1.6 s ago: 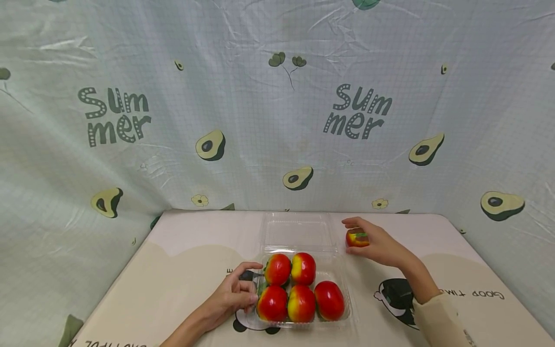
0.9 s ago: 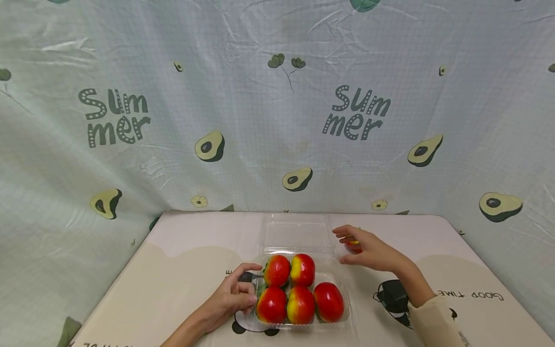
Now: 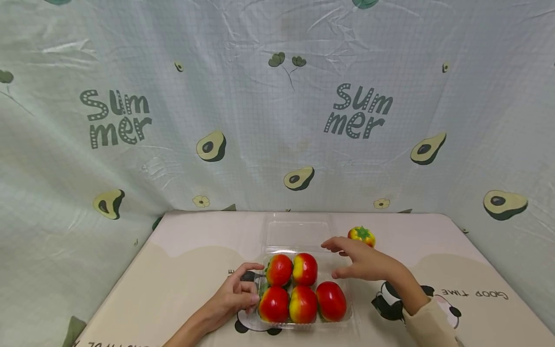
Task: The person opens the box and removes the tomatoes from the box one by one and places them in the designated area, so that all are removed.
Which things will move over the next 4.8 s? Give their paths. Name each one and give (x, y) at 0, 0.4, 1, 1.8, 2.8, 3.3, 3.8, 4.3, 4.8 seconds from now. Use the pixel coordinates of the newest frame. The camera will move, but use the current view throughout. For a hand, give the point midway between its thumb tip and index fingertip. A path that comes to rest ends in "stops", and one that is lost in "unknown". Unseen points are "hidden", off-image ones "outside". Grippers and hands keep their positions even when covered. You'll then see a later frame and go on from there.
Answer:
red and yellow tomato: (331, 301) (331, 301) (331, 301) (329, 303) (334, 288) (337, 283) (335, 280) (333, 278) (333, 269)
right hand: (323, 261) (322, 269) (319, 290) (319, 303) (326, 290) (327, 284) (325, 281) (323, 277) (324, 269)

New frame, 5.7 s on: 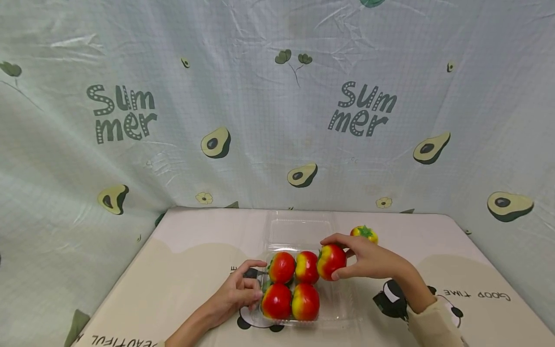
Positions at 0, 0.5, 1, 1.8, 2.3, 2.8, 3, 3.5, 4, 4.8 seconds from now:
red and yellow tomato: (331, 262) (327, 265) (327, 266) (326, 267) (327, 264) (333, 252) (340, 245) (358, 231) (374, 220) (390, 216)
right hand: (322, 261) (318, 263) (317, 265) (317, 266) (317, 262) (325, 251) (332, 244) (350, 229) (367, 218) (385, 213)

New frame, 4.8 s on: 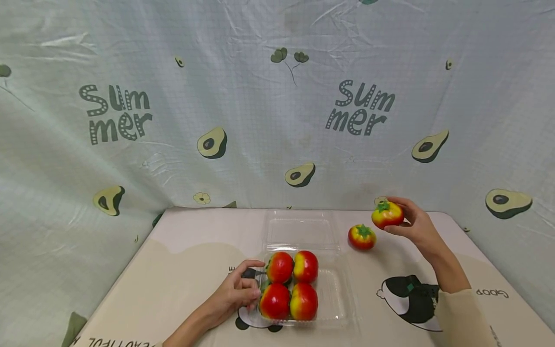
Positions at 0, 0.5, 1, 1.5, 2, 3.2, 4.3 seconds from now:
red and yellow tomato: (388, 215) (392, 220) (393, 221) (393, 225) (390, 230) (388, 235) (388, 235)
right hand: (383, 212) (388, 216) (391, 219) (390, 224) (388, 228) (385, 234) (385, 234)

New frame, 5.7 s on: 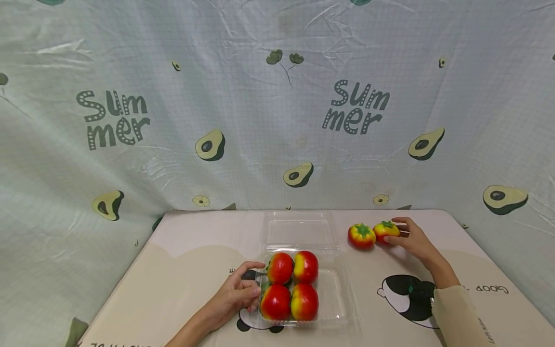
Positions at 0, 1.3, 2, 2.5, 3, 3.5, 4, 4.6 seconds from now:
right hand: (384, 229) (381, 223) (372, 219) (365, 220) (357, 222) (343, 229) (331, 236) (314, 246)

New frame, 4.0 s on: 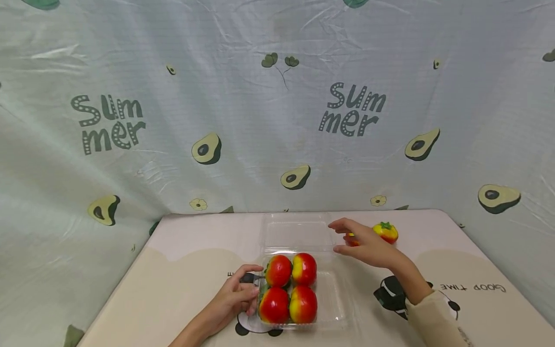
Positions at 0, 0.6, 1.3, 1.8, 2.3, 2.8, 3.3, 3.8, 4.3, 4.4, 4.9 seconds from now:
red and yellow tomato: (304, 269) (304, 269) (304, 269) (303, 270) (304, 266) (305, 262) (306, 257) (307, 251) (315, 245) (318, 243) (330, 238)
right hand: (328, 239) (312, 249) (295, 261) (294, 269) (296, 268) (297, 264) (298, 258) (300, 252) (309, 244) (312, 242) (326, 236)

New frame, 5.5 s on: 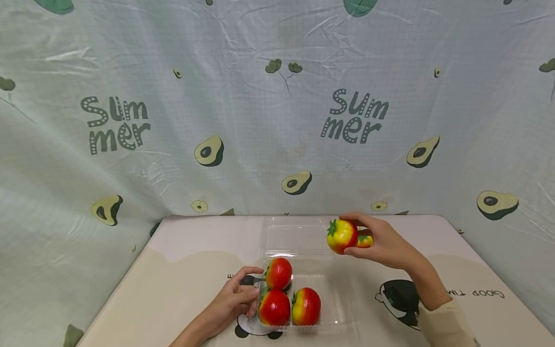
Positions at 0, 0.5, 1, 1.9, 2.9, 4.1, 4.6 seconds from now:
red and yellow tomato: (343, 236) (350, 232) (356, 228) (365, 224) (371, 221) stops
right hand: (338, 235) (345, 231) (352, 227) (361, 223) (367, 220) stops

